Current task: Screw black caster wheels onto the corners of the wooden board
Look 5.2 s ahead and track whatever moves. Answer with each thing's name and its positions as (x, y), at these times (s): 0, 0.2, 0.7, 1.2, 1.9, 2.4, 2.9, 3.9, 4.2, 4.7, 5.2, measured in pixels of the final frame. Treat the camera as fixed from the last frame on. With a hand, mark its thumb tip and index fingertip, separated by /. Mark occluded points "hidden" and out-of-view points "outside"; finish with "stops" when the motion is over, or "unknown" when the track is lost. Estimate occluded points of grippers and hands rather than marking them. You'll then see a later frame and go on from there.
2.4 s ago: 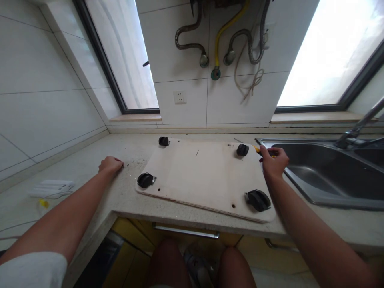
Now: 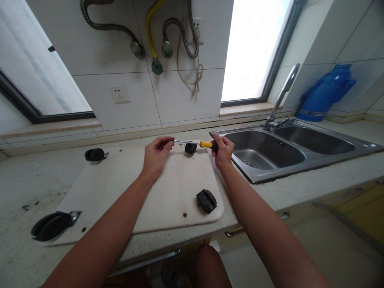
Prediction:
yellow and black screwdriver: (205, 144) (204, 144) (205, 144) (220, 137) (203, 116) (200, 121) (199, 121) (201, 126) (202, 126) stops
small dark screw: (174, 142) (174, 141) (176, 142) (192, 136) (202, 145) (202, 148) (201, 149) hidden hidden hidden hidden
left hand: (174, 142)/(174, 139) (175, 142)/(173, 138) (173, 143)/(175, 142) (192, 158)/(193, 142) (186, 151)/(186, 144) stops
right hand: (215, 131)/(213, 143) (215, 131)/(213, 143) (213, 132)/(220, 138) (238, 123)/(234, 135) (196, 88)/(199, 91) (191, 98)/(196, 100) (192, 100)/(197, 104) (192, 105)/(201, 113) (193, 108)/(201, 112) (194, 112)/(204, 114) (188, 113)/(202, 112)

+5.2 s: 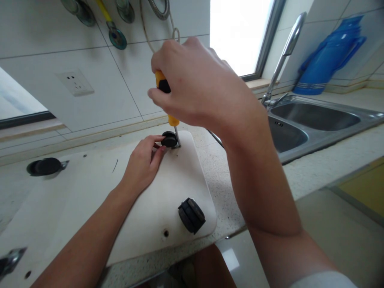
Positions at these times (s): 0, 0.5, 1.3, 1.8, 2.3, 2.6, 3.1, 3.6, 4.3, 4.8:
yellow and black screwdriver: (172, 116) (174, 112) (176, 113) (177, 108) (178, 110) (178, 113) (173, 110) (178, 110) (174, 112) (179, 114)
right hand: (146, 92)/(167, 88) (163, 89)/(162, 82) (161, 110)/(163, 92) (163, 99)/(175, 85) (159, 105)/(167, 94) (157, 104)/(156, 93) (155, 96)/(167, 88) (155, 98)/(163, 92) (160, 100)/(165, 86) (154, 105)/(167, 90)

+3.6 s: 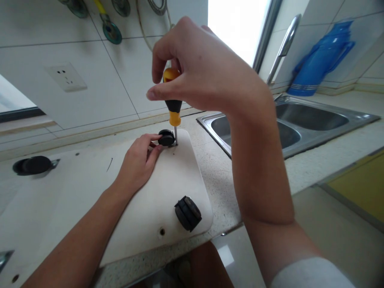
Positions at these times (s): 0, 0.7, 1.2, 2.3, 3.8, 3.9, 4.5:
yellow and black screwdriver: (174, 108) (170, 110) (175, 112) (165, 119) (195, 127) (195, 129) (199, 136)
left hand: (160, 146)/(161, 139) (160, 146)/(161, 139) (161, 146)/(162, 139) (160, 147)/(162, 139) (164, 144)/(164, 129) (157, 142)/(153, 126) outside
right hand: (150, 95)/(158, 89) (155, 97)/(161, 83) (150, 102)/(163, 87) (147, 102)/(145, 92) (198, 123)/(203, 121) unknown

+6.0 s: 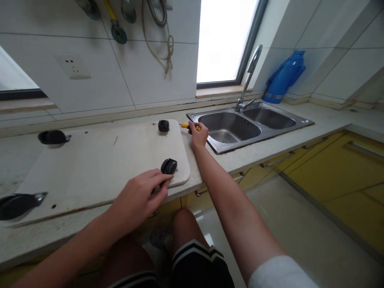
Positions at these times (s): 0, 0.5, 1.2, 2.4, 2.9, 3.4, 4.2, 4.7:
yellow and black screwdriver: (185, 126) (186, 126) (188, 127) (188, 128) (188, 129) (189, 129) (183, 111) (185, 114)
black caster wheel: (169, 167) (174, 160) stops
left hand: (169, 182)/(176, 178) (152, 185)/(158, 179) (26, 187)/(44, 181) unknown
right hand: (189, 119)/(191, 123) (190, 118)/(191, 124) (190, 122)/(194, 124) (186, 120)/(192, 126) (185, 120)/(192, 126) (187, 120)/(194, 126) (189, 106)/(191, 113) (192, 109)/(191, 116)

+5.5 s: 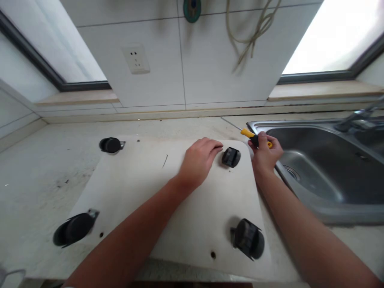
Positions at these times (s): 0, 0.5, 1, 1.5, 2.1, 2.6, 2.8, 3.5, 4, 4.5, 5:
yellow and black screwdriver: (249, 134) (246, 135) (246, 134) (242, 135) (241, 134) (241, 134) (241, 134) (244, 135) (246, 135) (246, 135) (294, 114)
right hand: (262, 129)/(261, 137) (260, 129)/(261, 138) (257, 128)/(257, 137) (257, 135)/(253, 137) (255, 135)/(252, 136) (254, 135)/(253, 137) (255, 135)/(253, 137) (256, 124)/(258, 137) (257, 126)/(260, 137) (258, 128)/(260, 137) (333, 98)/(340, 110)

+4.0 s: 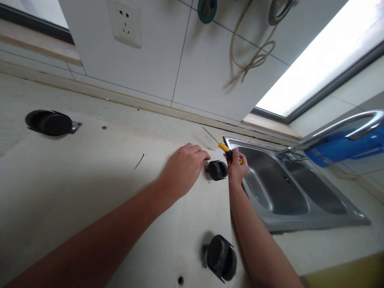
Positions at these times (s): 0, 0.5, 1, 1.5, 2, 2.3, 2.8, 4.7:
yellow and black screwdriver: (225, 149) (225, 149) (272, 142) (257, 130) (244, 134) (241, 133) (239, 131) hidden
right hand: (237, 144)/(235, 153) (238, 145)/(235, 153) (303, 139)/(301, 148) (281, 93)/(275, 106) (247, 100)/(242, 106) (241, 101)/(239, 97) (242, 94)/(242, 101) unknown

